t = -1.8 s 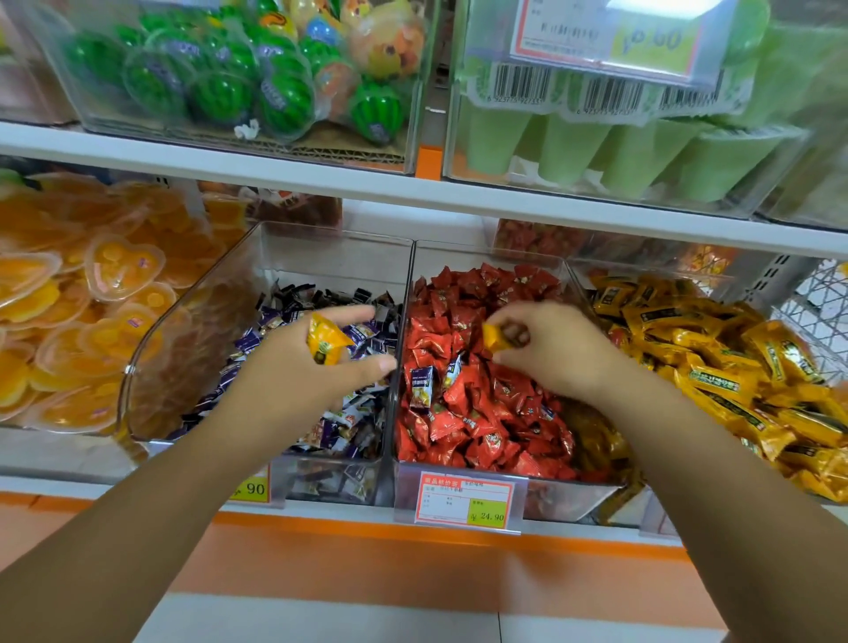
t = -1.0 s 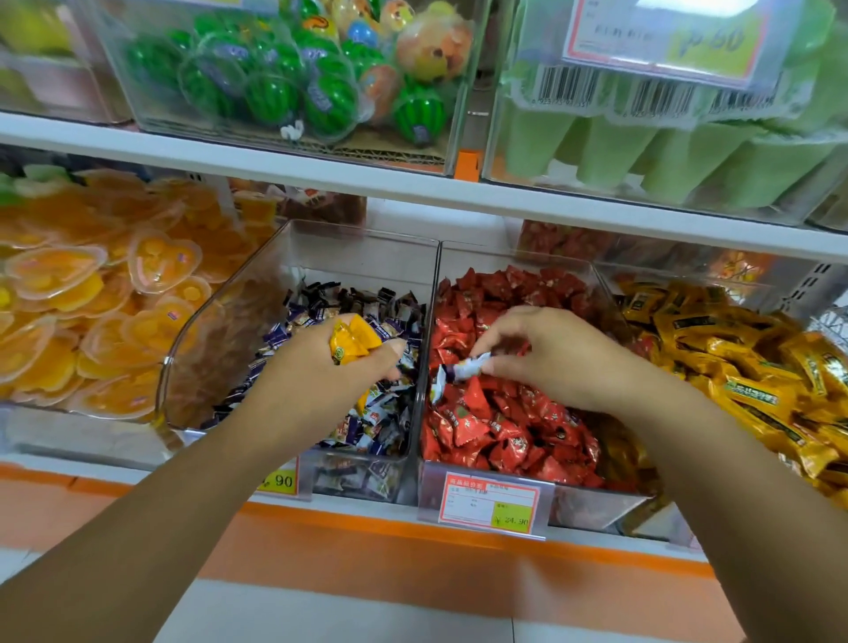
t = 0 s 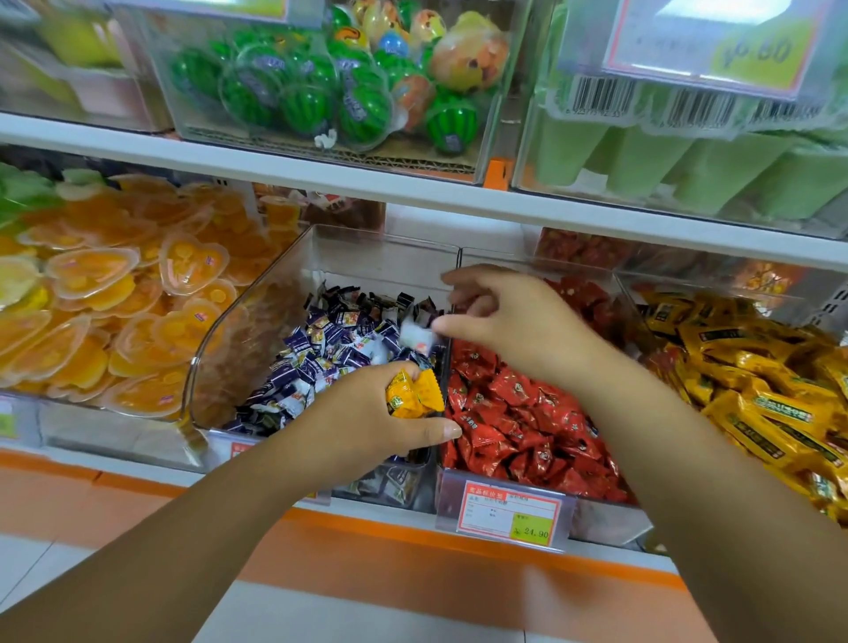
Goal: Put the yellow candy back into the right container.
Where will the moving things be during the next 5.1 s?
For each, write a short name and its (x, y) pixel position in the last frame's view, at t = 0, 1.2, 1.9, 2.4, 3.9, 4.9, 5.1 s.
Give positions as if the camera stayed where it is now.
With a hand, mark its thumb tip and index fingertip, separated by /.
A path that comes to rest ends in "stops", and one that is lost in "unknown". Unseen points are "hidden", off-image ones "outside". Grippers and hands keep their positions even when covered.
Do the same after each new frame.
bunch of yellow wrapped candies: (413, 394) (413, 394) (413, 393) (414, 395) (414, 392) (480, 336) (400, 309)
blue and white wrapped candy: hidden (537, 376) (509, 367) (492, 400) hidden hidden hidden
left hand: (466, 422)/(425, 420) (466, 425)/(432, 406) (465, 421)/(435, 408) (462, 422)/(422, 417) (471, 423)/(434, 400) (513, 370)/(508, 328) (437, 332)/(430, 317)
right hand: (428, 320)/(429, 282) (546, 395)/(520, 353) (516, 373)/(497, 353) (499, 403)/(492, 384) (585, 382)/(537, 346) (542, 345)/(526, 333) (560, 350)/(539, 332)

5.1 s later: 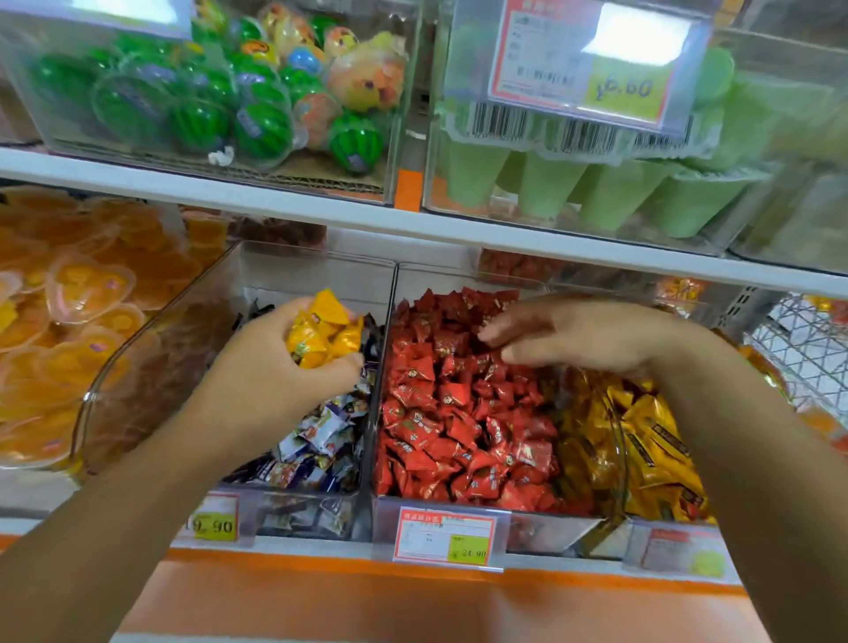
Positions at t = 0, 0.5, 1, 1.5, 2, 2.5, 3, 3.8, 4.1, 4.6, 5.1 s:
bunch of yellow wrapped candies: (323, 331) (349, 371) (351, 372) (350, 374) (350, 376) (342, 410) stops
left hand: (364, 353)/(356, 338) (407, 397)/(349, 317) (402, 402)/(351, 326) (405, 400)/(358, 334) (400, 398)/(369, 353) (400, 449)/(361, 356) (394, 448)/(344, 353) (396, 457)/(348, 357) (392, 451)/(354, 363) (391, 455)/(370, 397) (393, 458)/(381, 396)
right hand: (490, 366)/(472, 347) (481, 417)/(461, 375) (495, 380)/(463, 351) (475, 408)/(454, 368) (470, 397)/(444, 375) (447, 393)/(435, 377) (388, 312)/(382, 271) (439, 444)/(413, 404) (426, 458)/(395, 432) (446, 387)/(438, 379) (389, 411)/(395, 410)

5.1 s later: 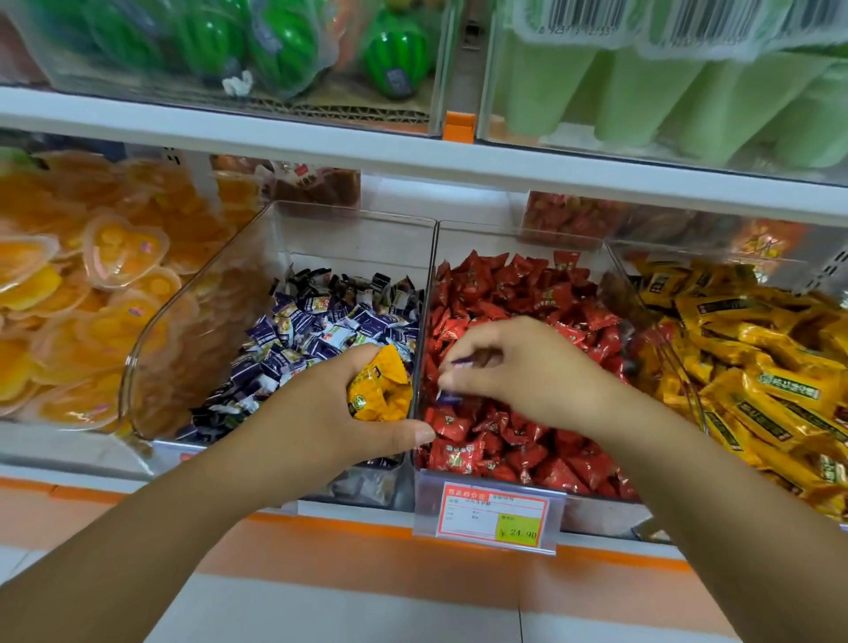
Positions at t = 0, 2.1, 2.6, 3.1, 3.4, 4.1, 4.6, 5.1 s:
blue and white wrapped candy: hidden hidden (514, 427) (514, 427) (519, 403) (531, 352) (538, 319) (512, 397)
left hand: (440, 433)/(423, 365) (444, 435)/(434, 377) (446, 431)/(418, 363) (445, 438)/(424, 380) (446, 436)/(430, 370) (443, 420)/(389, 320) (443, 415)/(404, 324) (440, 424)/(415, 337)

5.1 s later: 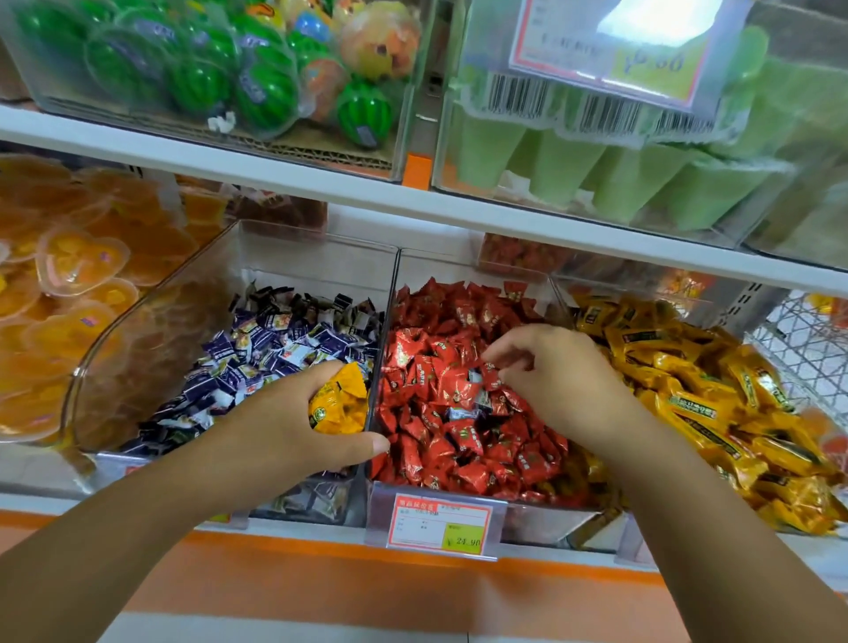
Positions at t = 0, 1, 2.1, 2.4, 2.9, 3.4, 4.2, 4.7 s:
blue and white wrapped candy: (462, 414) (472, 396) (460, 433) (491, 390) (459, 340) hidden hidden hidden
left hand: (393, 436)/(373, 355) (394, 440)/(346, 343) (393, 440)/(366, 386) (392, 440)/(374, 352) (387, 434)/(371, 376) (396, 435)/(364, 347) (391, 441)/(353, 339) (391, 447)/(357, 346)
right hand: (506, 359)/(479, 347) (446, 411)/(454, 401) (457, 437)/(439, 438) (448, 402)/(443, 372) (451, 329)/(433, 315) (427, 499)/(402, 436) (443, 415)/(426, 376) (466, 342)/(462, 290)

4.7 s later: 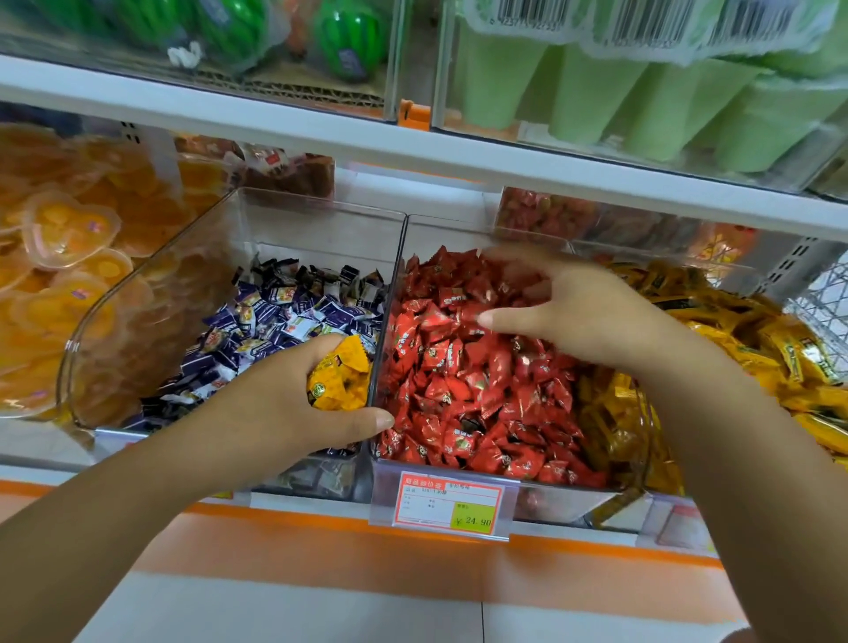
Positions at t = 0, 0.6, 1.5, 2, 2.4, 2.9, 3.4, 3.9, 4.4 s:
blue and white wrapped candy: hidden hidden (422, 355) (422, 372) (454, 333) (317, 305) stops
left hand: (392, 424)/(360, 319) (401, 419)/(352, 316) (404, 410)/(356, 310) (398, 407)/(353, 312) (398, 411)/(355, 313) (395, 410)/(349, 309) (396, 416)/(365, 371) (399, 419)/(383, 343) (392, 419)/(355, 315)
right hand: (476, 312)/(472, 257) (470, 441)/(479, 430) (459, 340)/(451, 297) (407, 405)/(402, 332) (435, 340)/(440, 335) (424, 303)/(411, 289) (399, 464)/(382, 400) (418, 442)/(410, 366) (456, 292)/(468, 273)

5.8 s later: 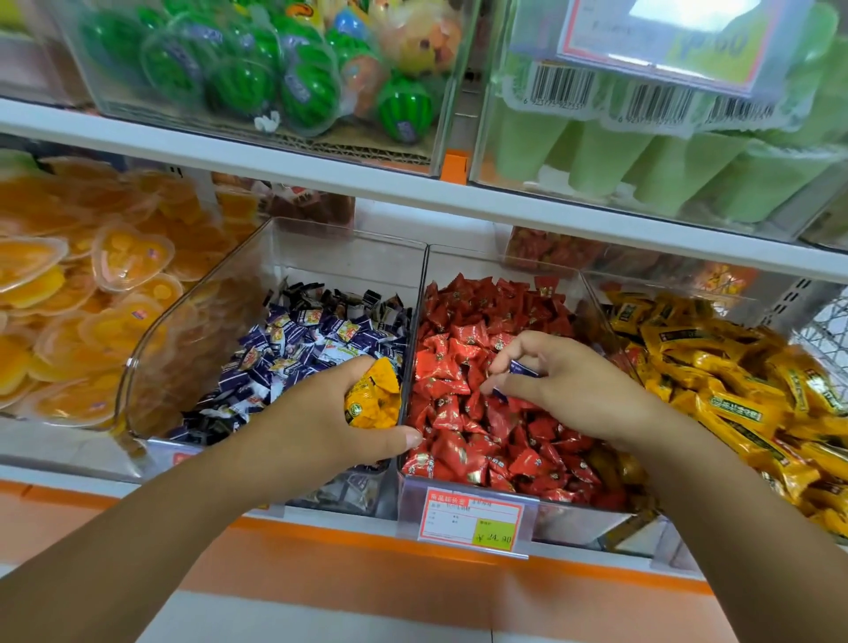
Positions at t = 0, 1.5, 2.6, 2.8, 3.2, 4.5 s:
handful of red wrapped candies: hidden hidden (472, 384) (495, 348) hidden hidden
left hand: (421, 430)/(375, 336) (425, 425)/(390, 341) (428, 438)/(419, 390) (428, 435)/(420, 391) (429, 438)/(419, 395) (435, 437)/(397, 377)
right hand: (486, 377)/(488, 372) (429, 460)/(413, 399) (463, 398)/(442, 383) (471, 372)/(459, 343) (485, 495)/(498, 375) (507, 486)/(503, 462)

